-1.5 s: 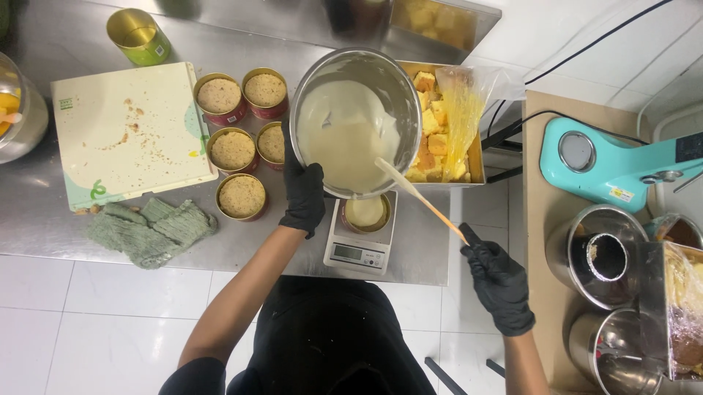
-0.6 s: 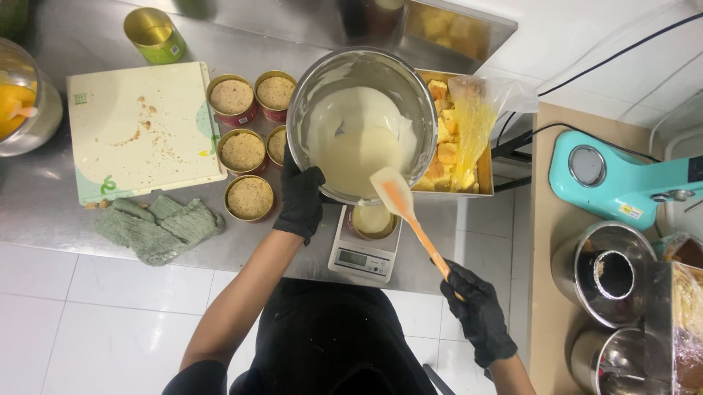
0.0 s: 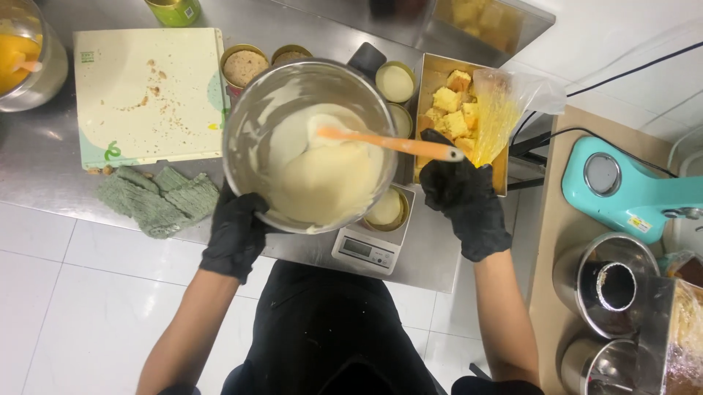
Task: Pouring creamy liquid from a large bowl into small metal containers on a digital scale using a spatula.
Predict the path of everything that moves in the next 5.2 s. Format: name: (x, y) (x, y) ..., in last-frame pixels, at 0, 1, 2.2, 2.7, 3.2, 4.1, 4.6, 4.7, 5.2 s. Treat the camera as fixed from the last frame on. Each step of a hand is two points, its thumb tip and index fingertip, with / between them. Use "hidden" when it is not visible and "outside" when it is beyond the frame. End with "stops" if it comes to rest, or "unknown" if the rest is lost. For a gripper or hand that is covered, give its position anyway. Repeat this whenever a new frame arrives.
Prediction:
large steel bowl of cream: (310, 146) (133, 206) (133, 205) (134, 204) (134, 205) (150, 212) (156, 221) (154, 224) (147, 215)
orange-handled spatula: (384, 142) (175, 182) (174, 182) (174, 181) (174, 180) (184, 188) (186, 197) (182, 199) (180, 190)
red tin with gold rim: (386, 208) (395, 224) (373, 197) (352, 205) (354, 220) (347, 58) (331, 43) stops
red tin with gold rim: (291, 55) (291, 55) (291, 55) (291, 55) (291, 55) (291, 55) (291, 55) (291, 55) (334, 93)
left hand: (263, 203)/(251, 159) (149, 264)/(104, 244) (127, 253)/(112, 238) (126, 251)/(111, 236) (149, 258)/(112, 244) (158, 267)/(118, 248) (169, 273)/(136, 256) (164, 276)/(127, 259) (155, 273)/(134, 247)
right hand: (478, 166)/(436, 143) (417, 237)/(415, 223) (393, 220)/(385, 202) (376, 223)/(360, 215) (375, 234)/(368, 209) (355, 70)/(351, 72) (330, 75)/(328, 83) (317, 94)/(317, 96) (357, 102)/(353, 90)

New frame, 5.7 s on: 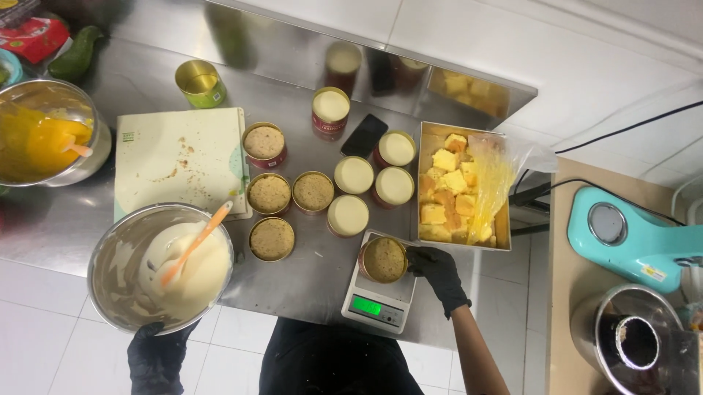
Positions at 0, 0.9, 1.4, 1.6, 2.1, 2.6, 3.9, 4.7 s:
large steel bowl of cream: (160, 268) (267, 207) (355, 197) (359, 195) (380, 211) (404, 205) (421, 229) (429, 215)
orange-handled spatula: (196, 244) (322, 231) (394, 235) (396, 236) (403, 252) (468, 203) (462, 227) (445, 230)
left hand: (159, 328)/(163, 294) (240, 282)/(239, 246) (317, 262)/(314, 227) (317, 258)/(317, 234) (326, 254)/(326, 229) (345, 239)/(350, 214) (352, 236)/(363, 201) (355, 240)/(366, 178)
right hand: (416, 257)/(412, 251) (398, 319)/(401, 302) (399, 320)/(404, 305) (399, 319)/(404, 305) (448, 304)/(462, 270) (513, 275)/(508, 231) (532, 242)/(511, 219) (493, 255)/(474, 226)

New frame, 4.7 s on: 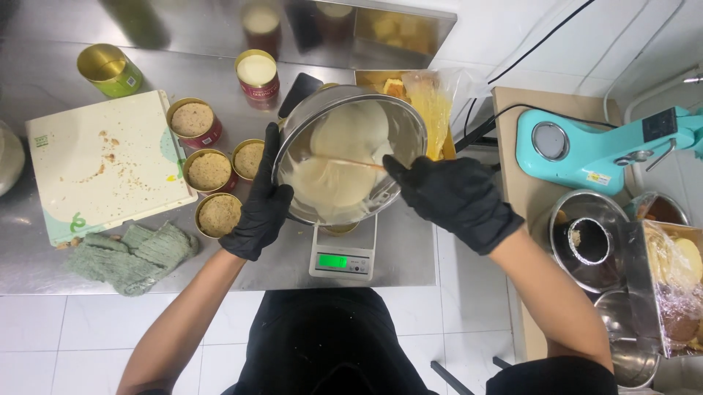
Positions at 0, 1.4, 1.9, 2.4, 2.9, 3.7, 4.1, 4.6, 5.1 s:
large steel bowl of cream: (349, 156) (350, 154) (338, 150) (333, 149) (343, 148) stops
orange-handled spatula: (362, 165) (403, 194) (396, 229) (392, 220) (396, 205) (399, 213) (390, 219) (404, 213) (390, 220)
left hand: (283, 199)/(273, 131) (286, 204)/(278, 144) (282, 204)/(264, 144) (279, 205)/(261, 142) (284, 206)/(266, 143) (286, 199)/(264, 143) (286, 206)/(270, 142) (285, 203)/(266, 142) (286, 203)/(264, 144)
right hand: (414, 177)/(389, 154) (433, 227)/(426, 205) (429, 264)/(423, 244) (423, 257)/(420, 234) (425, 244)/(422, 219) (432, 251)/(431, 230) (421, 256)/(418, 233) (438, 254)/(436, 231) (420, 257)/(417, 235)

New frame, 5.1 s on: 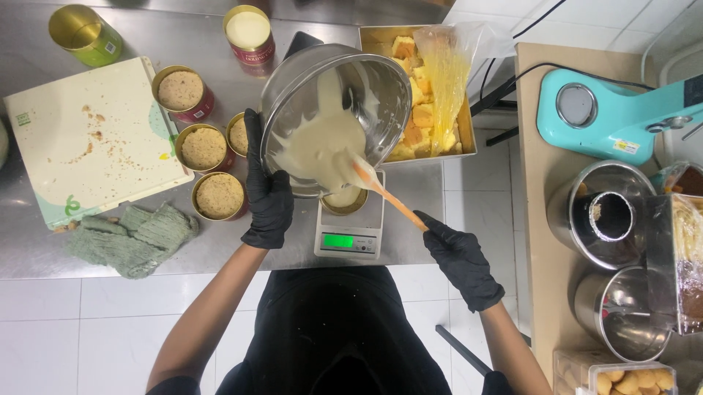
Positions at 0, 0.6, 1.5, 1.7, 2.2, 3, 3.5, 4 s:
large steel bowl of cream: (335, 121) (319, 111) (314, 112) (312, 110) (303, 103) (300, 99) (341, 124) (166, 172)
orange-handled spatula: (392, 199) (408, 208) (408, 191) (391, 202) (380, 214) (388, 210) (394, 143) (232, 162)
left hand: (280, 183)/(252, 120) (269, 165)/(248, 126) (262, 162)/(257, 133) (261, 160)/(257, 133) (259, 157)/(257, 149) (263, 164)/(230, 126) (293, 176)/(288, 152) (165, 245)/(131, 224)
right hand: (424, 238)/(422, 214) (447, 251)/(445, 226) (442, 232)/(442, 211) (426, 238)/(424, 217) (415, 245)/(412, 224) (440, 240)/(436, 225) (441, 173)/(434, 120) (355, 183)/(352, 172)

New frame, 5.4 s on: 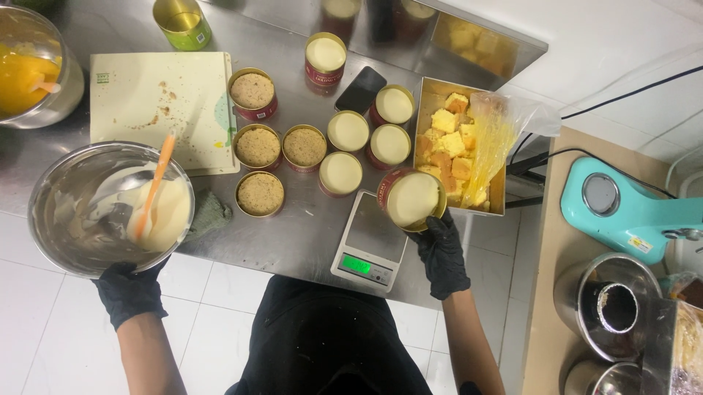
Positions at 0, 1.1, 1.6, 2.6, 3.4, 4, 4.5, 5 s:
large steel bowl of cream: (111, 210) (110, 211) (112, 214) (111, 217) (111, 224) (165, 189) (319, 143) (374, 148)
orange-handled spatula: (155, 188) (153, 189) (155, 190) (154, 194) (151, 199) (217, 172) (372, 167) (416, 188)
red tin with gold rim: (412, 199) (363, 216) (362, 219) (311, 223) (314, 207) stops
red tin with gold rim: (260, 194) (260, 194) (260, 194) (260, 194) (251, 214) (390, 227) (411, 230) (411, 230)
left hand: (90, 253)/(104, 238) (92, 257)/(108, 241) (109, 261)/(111, 247) (120, 265)/(105, 252) (129, 276)/(120, 256) (160, 255)/(123, 225) (275, 202)/(265, 163) (325, 199)/(321, 159)
right hand: (429, 218)/(431, 198) (388, 229)/(383, 208) (383, 226)/(388, 208) (331, 234)/(327, 221) (274, 220)/(266, 223) (411, 239)/(402, 237) (400, 279)/(404, 259) (383, 275)/(399, 256)

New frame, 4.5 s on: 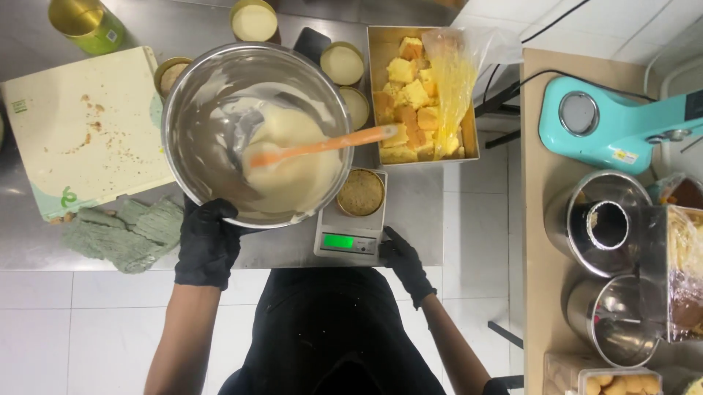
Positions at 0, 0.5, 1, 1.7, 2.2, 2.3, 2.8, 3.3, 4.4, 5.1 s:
large steel bowl of cream: (258, 135) (317, 126) (334, 136) (380, 137) (381, 125) (379, 125) (379, 124) (375, 126) (372, 127) (369, 127)
orange-handled spatula: (322, 146) (371, 158) (373, 174) (462, 151) (419, 194) (417, 198) (430, 201) (419, 219) (426, 206) (416, 223)
left hand: (227, 208)/(207, 169) (277, 193)/(265, 151) (284, 196)/(271, 153) (309, 196)/(296, 125) (307, 186)/(293, 115) (312, 182)/(291, 114) (315, 176)/(292, 116) (312, 184)/(289, 118) (316, 181)/(286, 121) (314, 180)/(281, 123)
right hand: (385, 249)/(387, 229) (369, 249)/(381, 227) (427, 227)/(430, 196) (502, 207)/(498, 162) (457, 238)/(445, 209) (454, 242)/(442, 217) (471, 251)/(464, 224) (458, 262)/(448, 236) (467, 255)/(460, 232) (457, 266)/(450, 242)

